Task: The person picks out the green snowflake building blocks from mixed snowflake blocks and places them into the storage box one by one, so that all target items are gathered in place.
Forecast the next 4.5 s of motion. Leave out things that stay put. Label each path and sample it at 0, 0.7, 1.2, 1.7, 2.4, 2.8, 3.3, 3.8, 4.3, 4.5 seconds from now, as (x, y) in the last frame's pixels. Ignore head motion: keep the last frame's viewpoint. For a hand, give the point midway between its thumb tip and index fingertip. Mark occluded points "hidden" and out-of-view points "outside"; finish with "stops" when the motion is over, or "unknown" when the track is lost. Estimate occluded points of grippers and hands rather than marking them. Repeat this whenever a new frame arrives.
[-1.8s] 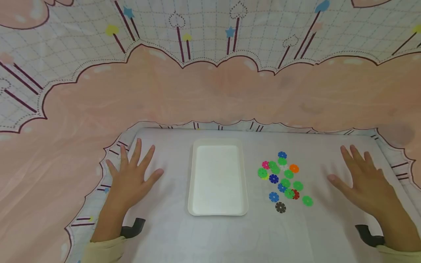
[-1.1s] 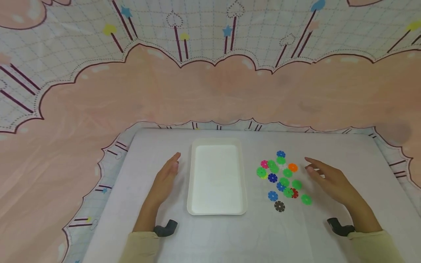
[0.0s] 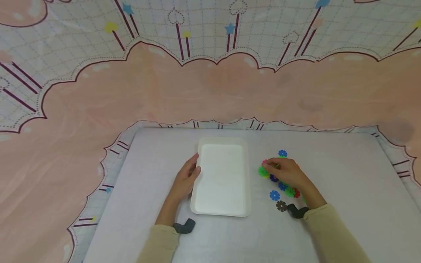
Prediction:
green snowflake block: (271, 169) (267, 172) (266, 172) (266, 172) (266, 173) (265, 172) (264, 171) (261, 170) (258, 165) (255, 164)
left hand: (195, 161) (195, 167) stops
right hand: (258, 166) (259, 174) (259, 173) (259, 174) (260, 173) (262, 172) (262, 169) (258, 167) (254, 163) (250, 162)

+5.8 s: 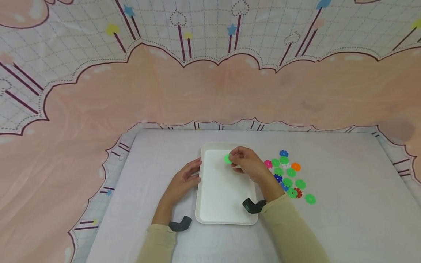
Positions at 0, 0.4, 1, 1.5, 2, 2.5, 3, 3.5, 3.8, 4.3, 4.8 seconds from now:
green snowflake block: (228, 159) (220, 159) (214, 160) stops
right hand: (225, 157) (217, 158) (212, 159) (211, 159) (210, 160) (211, 159) (211, 160) (212, 157) (219, 154) (251, 154) (282, 168)

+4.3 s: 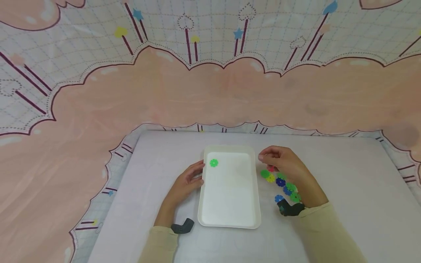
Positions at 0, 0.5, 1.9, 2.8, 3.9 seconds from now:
green snowflake block: (314, 203) (314, 203) (312, 201) (310, 198) (295, 181)
right hand: (254, 157) (286, 171) (305, 198) (307, 197) (290, 180)

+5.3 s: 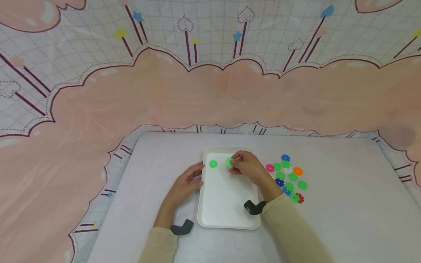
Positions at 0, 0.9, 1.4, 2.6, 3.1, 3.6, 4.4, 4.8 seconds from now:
right hand: (226, 161) (222, 162) (221, 163) (221, 157) (244, 158) (272, 169) (295, 183) (295, 186)

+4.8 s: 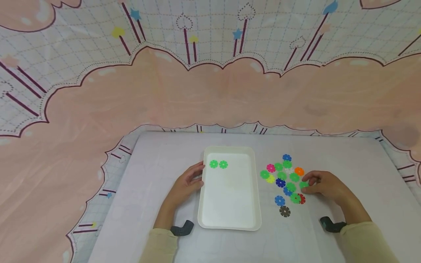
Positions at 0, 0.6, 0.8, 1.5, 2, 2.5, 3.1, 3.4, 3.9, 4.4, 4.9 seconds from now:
green snowflake block: (304, 186) (306, 181) (305, 182) (304, 181) (304, 180) (291, 180) (265, 174) (251, 170) (229, 170) (219, 172) (218, 172)
right hand: (297, 186) (298, 183) (299, 180) (298, 178) (299, 177) (286, 178) (260, 171) (246, 167) (226, 168) (216, 169) (217, 170)

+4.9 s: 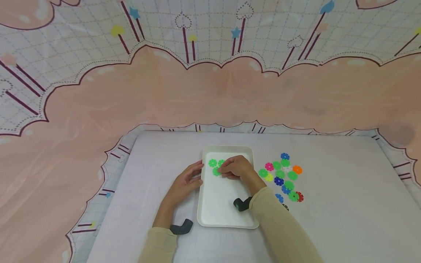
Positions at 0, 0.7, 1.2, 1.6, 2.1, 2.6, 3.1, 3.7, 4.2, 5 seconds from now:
right hand: (216, 169) (214, 170) (214, 170) (214, 171) (214, 171) (214, 170) (214, 169) (216, 168) (240, 162) (281, 182)

